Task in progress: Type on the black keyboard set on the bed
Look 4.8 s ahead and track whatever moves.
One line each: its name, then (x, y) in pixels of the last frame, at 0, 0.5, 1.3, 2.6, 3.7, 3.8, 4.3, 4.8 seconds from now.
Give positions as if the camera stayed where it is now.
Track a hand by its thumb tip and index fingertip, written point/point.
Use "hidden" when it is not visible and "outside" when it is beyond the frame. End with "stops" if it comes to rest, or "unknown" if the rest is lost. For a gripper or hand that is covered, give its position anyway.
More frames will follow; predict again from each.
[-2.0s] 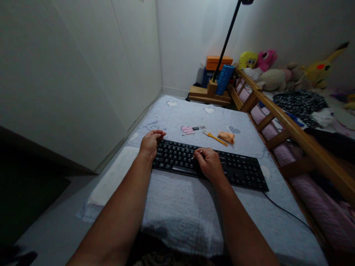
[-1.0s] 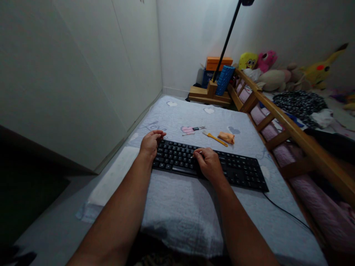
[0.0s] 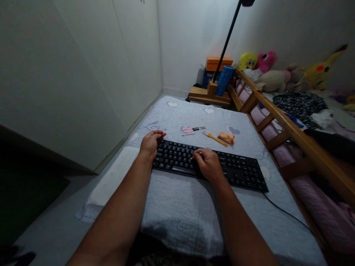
small white-tipped cotton swab: (197, 154) (196, 154) (200, 155) (201, 154) (205, 152) (205, 152) (204, 150) (202, 151)
right hand: (196, 154)/(193, 157) (196, 154)/(193, 157) (200, 153)/(198, 157) (200, 153)/(198, 157) (206, 151)/(203, 155) (206, 150)/(203, 155) (204, 151)/(200, 155) (201, 151)/(198, 153)

